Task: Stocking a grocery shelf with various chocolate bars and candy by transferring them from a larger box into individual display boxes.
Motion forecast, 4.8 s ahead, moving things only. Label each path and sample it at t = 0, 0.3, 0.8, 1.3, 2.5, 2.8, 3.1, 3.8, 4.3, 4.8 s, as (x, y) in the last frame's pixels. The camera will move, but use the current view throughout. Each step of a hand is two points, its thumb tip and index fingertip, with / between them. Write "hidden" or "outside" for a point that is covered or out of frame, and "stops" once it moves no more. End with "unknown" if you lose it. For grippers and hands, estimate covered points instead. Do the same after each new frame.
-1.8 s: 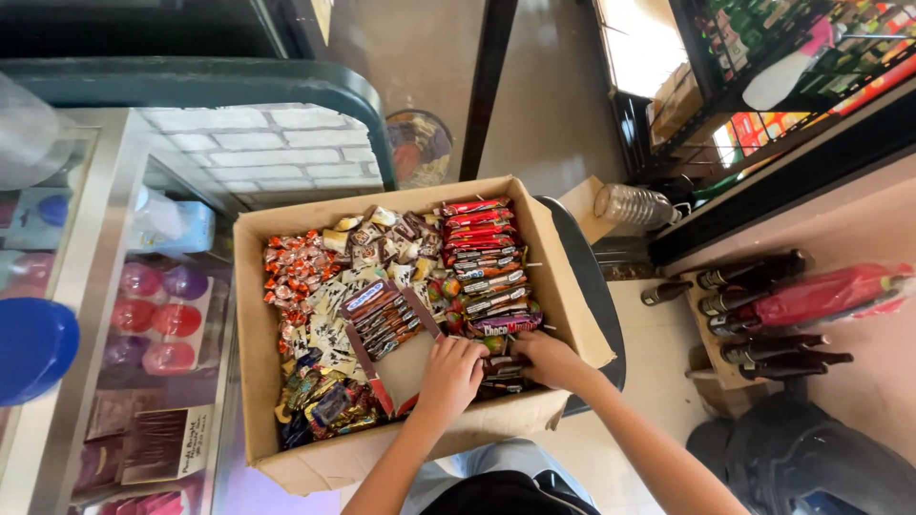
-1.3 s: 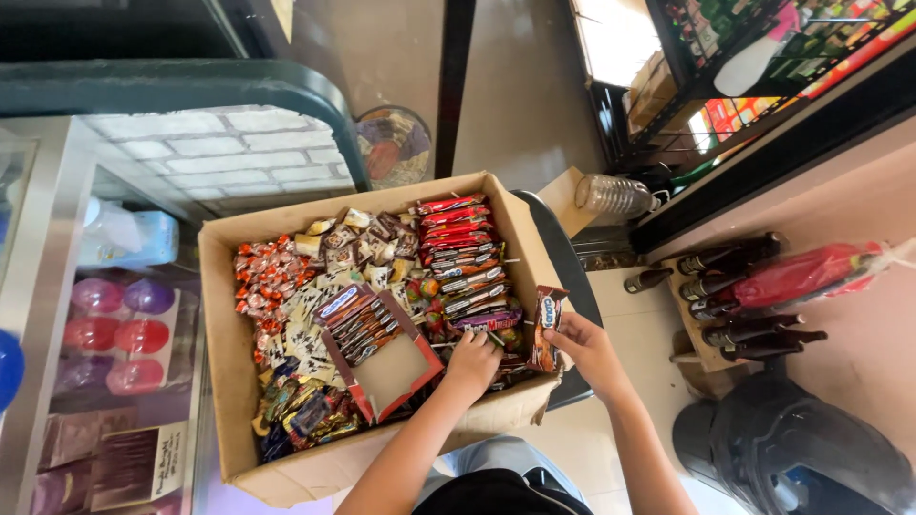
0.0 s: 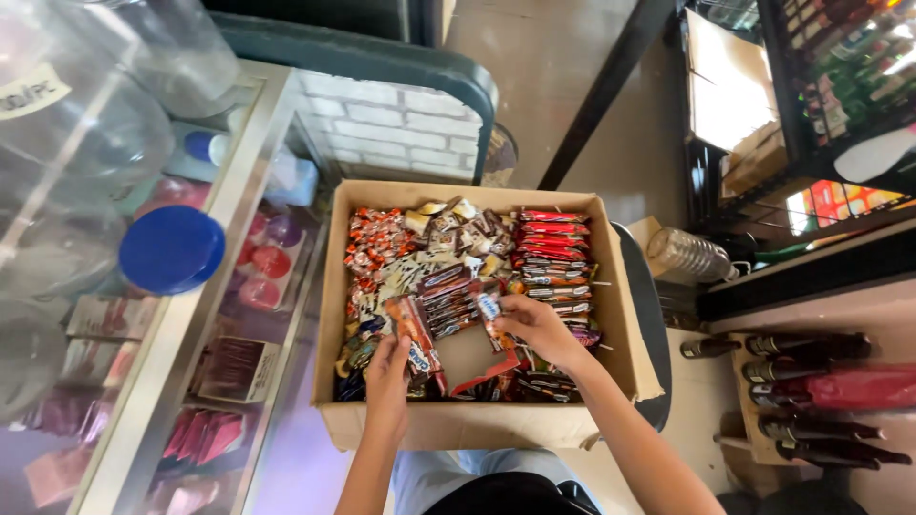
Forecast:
brown and red Cloud 9 display box: (461, 326) (461, 326) (461, 326) (461, 326) (463, 308) (465, 308) (465, 307) (455, 311) stops
orange-brown Cloud 9 bars: (491, 316) (452, 317) (450, 315) (447, 311) hidden hidden hidden hidden hidden hidden
orange-brown Cloud 9 bars: (412, 333) (397, 349) (417, 358) (422, 349) (461, 310) (464, 309) (464, 305) hidden hidden hidden
orange-brown Cloud 9 bars: hidden hidden hidden hidden hidden hidden (550, 368) (553, 352) (591, 324) (602, 320)
left hand: (404, 341)/(411, 338) (391, 353)/(391, 354) (411, 359)/(415, 353) (419, 352)/(419, 349) (465, 325)/(469, 313) (468, 322)/(471, 311) (482, 322)/(480, 309) (526, 360)/(533, 359) (526, 367)/(525, 370) (537, 363)/(542, 349)
right hand: (498, 323)/(490, 312) (466, 330)/(455, 320) (477, 338)/(460, 329) (466, 331)/(463, 311) (500, 323)/(500, 304) (500, 320)/(501, 304) (538, 317)/(539, 309) (560, 368)/(558, 356) (589, 335)/(577, 319) (606, 328)/(596, 315)

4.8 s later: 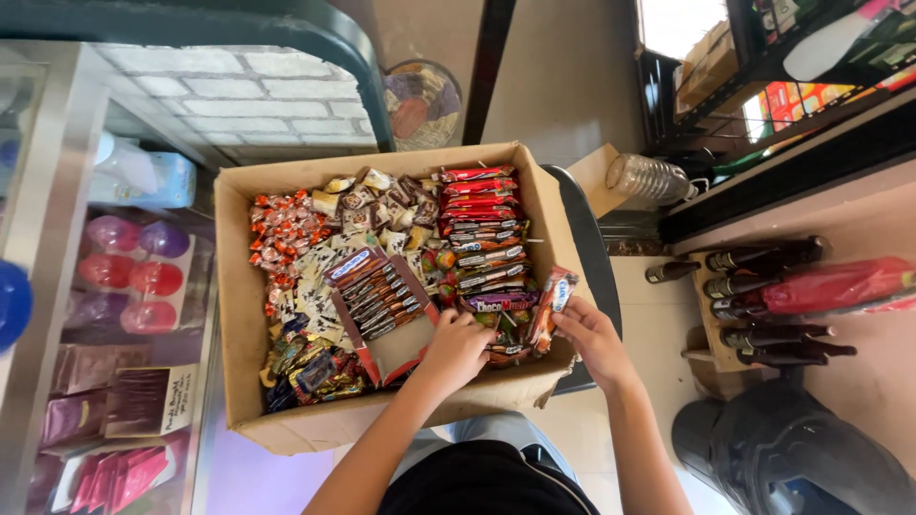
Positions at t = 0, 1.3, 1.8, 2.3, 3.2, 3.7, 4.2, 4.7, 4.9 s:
orange-brown Cloud 9 bars: (551, 309) (394, 316) (402, 320) hidden hidden hidden hidden hidden hidden
orange-brown Cloud 9 bars: (501, 353) (343, 342) (364, 332) (376, 318) (395, 316) (398, 317) (394, 316) hidden hidden
left hand: (487, 356)/(492, 340) (344, 354)/(349, 344) (366, 347)/(366, 336) (373, 323)/(367, 319) (394, 336)/(400, 319) (401, 326)/(400, 314) (409, 331)/(407, 322) (391, 327)/(393, 319) (355, 324)/(357, 315)
right hand: (557, 315)/(546, 300) (412, 327)/(397, 321) (439, 318)/(412, 289) (437, 301)/(420, 282) (433, 306)/(427, 280) (433, 319)/(436, 288) (518, 283)/(517, 277) (524, 294)/(519, 281) (530, 282)/(524, 267)

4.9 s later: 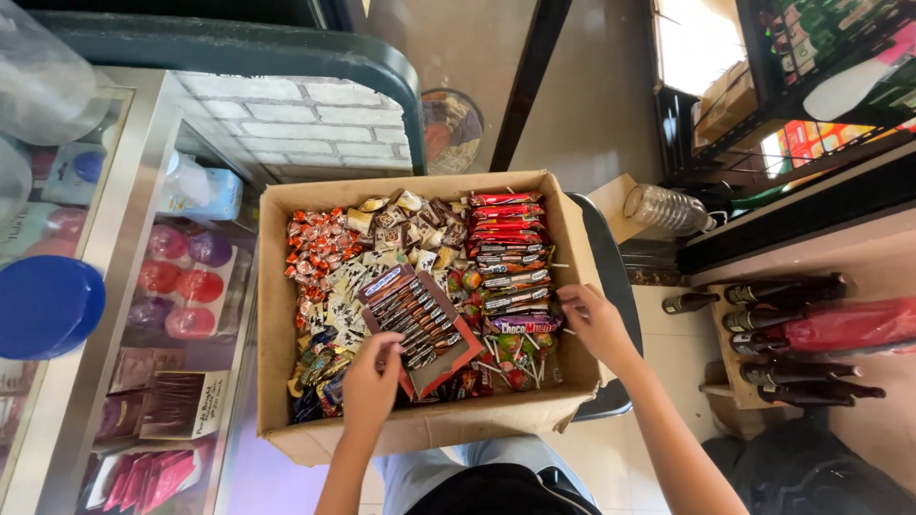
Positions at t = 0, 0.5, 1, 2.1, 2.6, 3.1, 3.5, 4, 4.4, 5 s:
brown and red Cloud 9 display box: (417, 328) (419, 329) (410, 337) outside outside outside outside hidden hidden hidden
left hand: (396, 346)/(397, 337) (373, 346)/(384, 344) (368, 339)/(367, 327) outside outside outside outside unknown
right hand: (567, 309)/(562, 293) (518, 294)/(508, 287) (443, 336)/(445, 315) outside/(316, 488) outside outside outside unknown

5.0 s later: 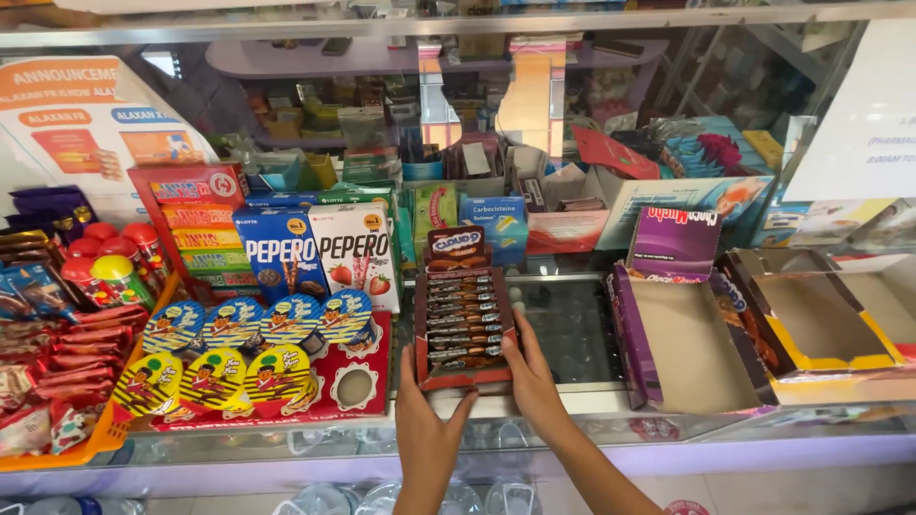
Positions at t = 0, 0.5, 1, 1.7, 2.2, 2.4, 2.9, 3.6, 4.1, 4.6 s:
purple Choco Mucho display box: (684, 326) (684, 326) (684, 326) (713, 431) outside outside outside outside outside outside
left hand: (476, 393)/(401, 351) (495, 412)/(434, 382) (645, 438)/(619, 378) (610, 495)/(597, 455) outside outside outside outside outside outside
right hand: (508, 339)/(512, 308) (529, 350)/(535, 313) (787, 418)/(816, 401) outside outside outside outside outside outside outside

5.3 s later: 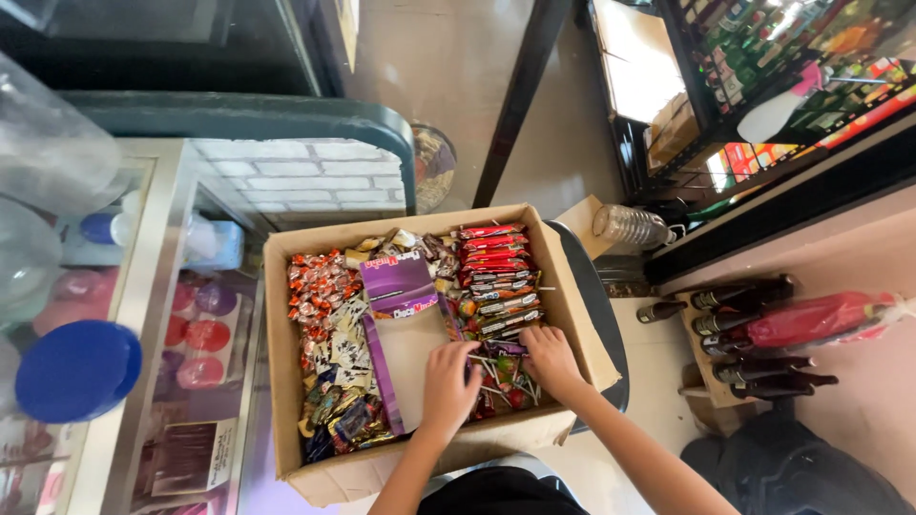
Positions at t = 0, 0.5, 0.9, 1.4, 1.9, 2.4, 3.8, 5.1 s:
purple Choco Mucho display box: (415, 352) (415, 352) (431, 372) (435, 372) (438, 365) (432, 368) outside hidden
purple Choco Mucho bars: (504, 348) (479, 358) (430, 332) (418, 332) (417, 325) (413, 323) outside hidden
left hand: (478, 367)/(474, 343) (459, 367)/(454, 348) (383, 321)/(361, 312) (393, 323)/(397, 323) (385, 322)/(390, 316) (400, 331)/(387, 317) outside unknown
right hand: (529, 360)/(525, 341) (490, 369)/(488, 347) (453, 335)/(449, 318) (432, 335)/(430, 320) (430, 326)/(444, 286) (432, 324)/(435, 297) (417, 476)/(397, 461) unknown

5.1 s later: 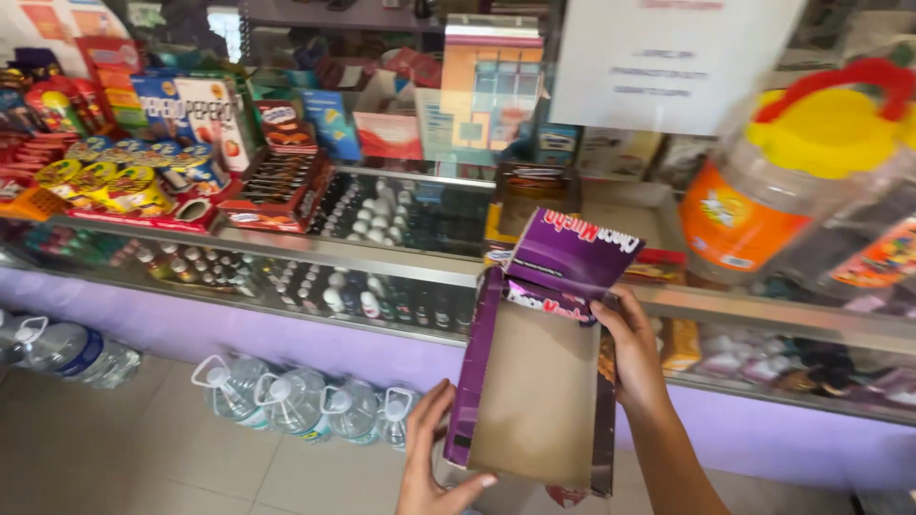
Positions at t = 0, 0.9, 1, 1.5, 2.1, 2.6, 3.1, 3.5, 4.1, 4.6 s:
purple Choco Mucho display box: (538, 372) (377, 230) (376, 226) (392, 230) (367, 224) (367, 224) (367, 224) hidden hidden hidden
yellow and brown Cloud 9 Overload display box: (534, 205) (534, 205) (534, 205) (534, 205) (534, 205) (533, 234) (513, 283) (701, 493) outside outside
purple Choco Mucho bars: (550, 300) (399, 205) (398, 203) (402, 198) (380, 195) (380, 195) (380, 195) hidden hidden hidden
left hand: (495, 479)/(447, 392) (356, 297)/(331, 269) (354, 295)/(331, 269) (344, 283)/(321, 261) (355, 316)/(337, 295) (434, 395)/(435, 376) (472, 375)/(485, 349) (642, 442)/(658, 361) outside outside
right hand: (595, 306)/(593, 289) (442, 205)/(444, 199) (442, 204)/(444, 197) (447, 199)/(452, 190) (449, 224)/(462, 215) (531, 294)/(542, 261) (517, 379)/(516, 351) outside outside outside

